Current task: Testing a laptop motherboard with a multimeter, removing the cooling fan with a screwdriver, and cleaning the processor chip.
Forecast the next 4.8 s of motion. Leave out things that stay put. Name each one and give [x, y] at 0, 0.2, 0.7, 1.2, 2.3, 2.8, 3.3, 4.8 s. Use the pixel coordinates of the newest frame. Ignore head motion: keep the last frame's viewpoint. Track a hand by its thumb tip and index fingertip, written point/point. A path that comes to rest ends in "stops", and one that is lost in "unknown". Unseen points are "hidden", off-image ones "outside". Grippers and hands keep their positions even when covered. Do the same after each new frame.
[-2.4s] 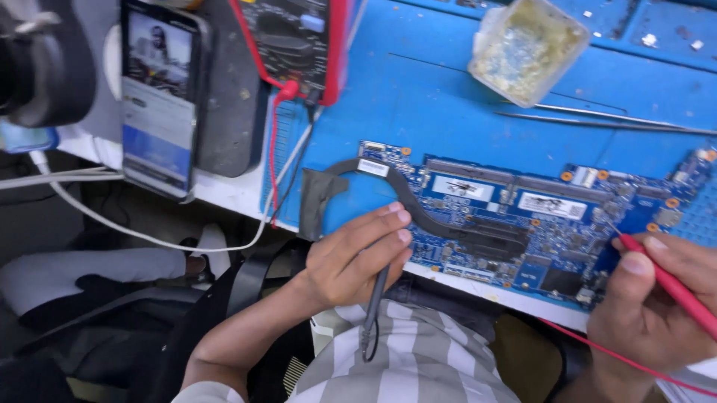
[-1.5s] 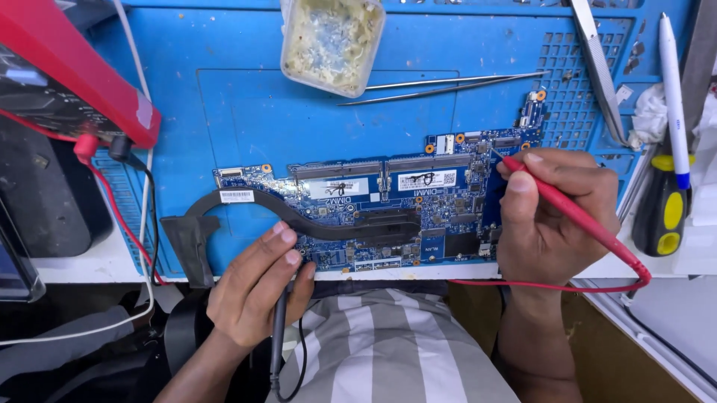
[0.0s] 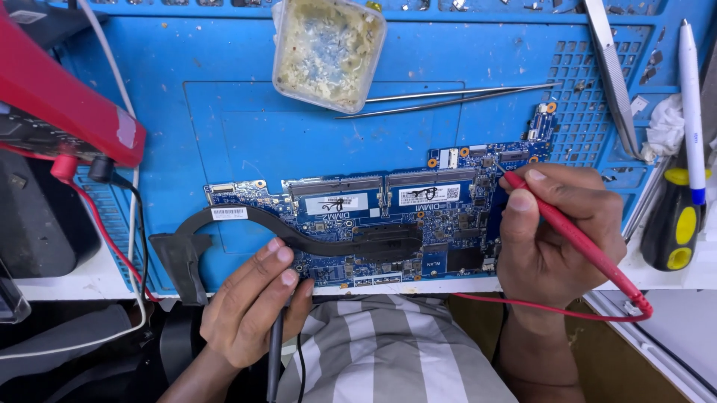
red multimeter probe: [569, 232] [569, 234] [558, 234] [553, 231] [556, 229] [557, 230] [536, 209] [552, 235]
black multimeter probe: [276, 341] [275, 342] [276, 343] [276, 344] [277, 343] [282, 342] [273, 356] [278, 344]
left hand: [314, 288]/[292, 274] [314, 289]/[291, 276] [313, 287]/[292, 275] [313, 285]/[292, 274] [314, 286]/[292, 273] [315, 290]/[295, 276] [287, 295]/[279, 287] [313, 290]/[293, 277]
right hand: [523, 192]/[541, 182] [522, 192]/[540, 183] [511, 199]/[528, 191] [505, 196]/[519, 187] [507, 193]/[524, 184] [506, 195]/[523, 186] [503, 190]/[517, 169] [508, 202]/[520, 191]

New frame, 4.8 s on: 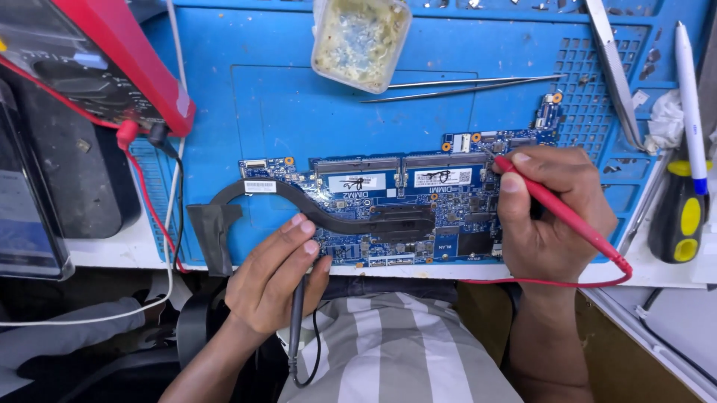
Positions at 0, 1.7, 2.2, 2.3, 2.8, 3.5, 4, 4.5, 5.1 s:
red multimeter probe: [557, 207] hidden hidden hidden [530, 269] [585, 252] [461, 352] [456, 297] [435, 297]
black multimeter probe: [297, 308] [312, 302] [312, 307] [311, 305] [301, 313] [284, 304] [280, 295] [255, 298] [364, 308]
left hand: [330, 262]/[313, 246] [339, 257]/[327, 240] [336, 253]/[324, 239] [334, 253]/[324, 239] [316, 254]/[310, 244] [298, 249]/[300, 231] [301, 252]/[302, 238] [284, 270]/[294, 244] [359, 299]/[368, 295]

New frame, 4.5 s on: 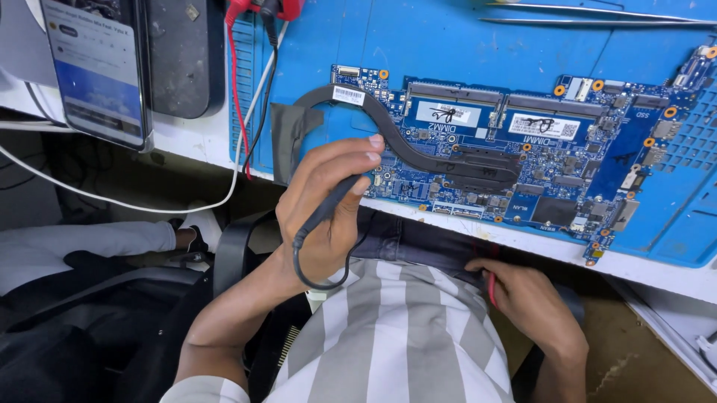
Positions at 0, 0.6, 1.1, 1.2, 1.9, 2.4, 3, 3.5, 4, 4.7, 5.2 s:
red multimeter probe: [492, 287] [468, 282] [455, 263] stops
black multimeter probe: [326, 207] [410, 267] [384, 238] [386, 235] [369, 239] stops
left hand: [363, 184]/[377, 161] [403, 257]/[415, 252] [370, 253]/[367, 240] [370, 253]/[368, 238] [362, 255]/[346, 240] [349, 266]/[333, 256] [366, 281]/[353, 268] [368, 270]/[360, 256] [370, 255]/[362, 239] [426, 365]/[421, 327] outside
right hand: [496, 281]/[465, 270] [503, 282]/[451, 261] [488, 297]/[453, 285] [486, 295]/[453, 275] [444, 326]/[424, 298] [615, 238]/[608, 213] outside outside outside outside outside

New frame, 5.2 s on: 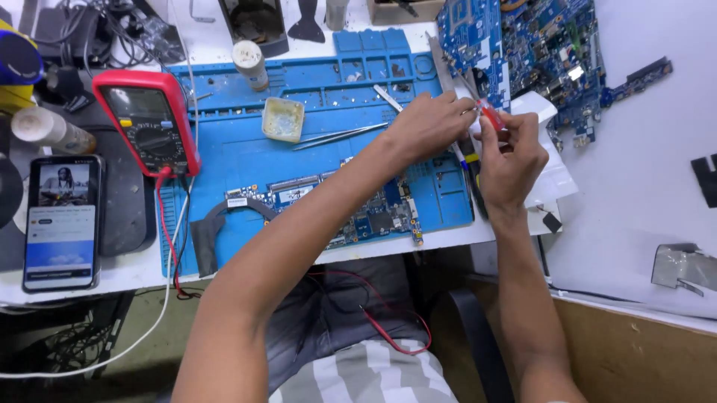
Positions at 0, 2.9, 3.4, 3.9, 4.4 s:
red-handled screwdriver: [481, 105] [473, 167] [463, 194] [443, 198] [374, 183]
left hand: [457, 131]/[471, 112] [316, 224]/[317, 203] [319, 259]/[322, 225] [318, 259]/[322, 223] [352, 209]/[367, 190]
right hand: [480, 118]/[498, 120] [518, 165]/[505, 171] [500, 184]/[503, 209] [475, 212]/[493, 209] [401, 191]/[440, 199]

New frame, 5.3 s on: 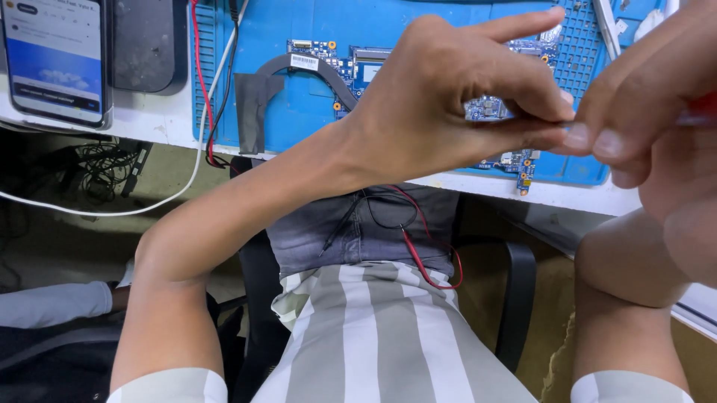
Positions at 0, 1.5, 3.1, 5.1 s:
red-handled screwdriver: [577, 116] [605, 67] [582, 21] hidden
left hand: [576, 144]/[558, 124] [597, 92]/[580, 82] [584, 76]/[553, 44] unknown
right hand: [693, 169]/[715, 195] [690, 82]/outside outside/[638, 56] unknown

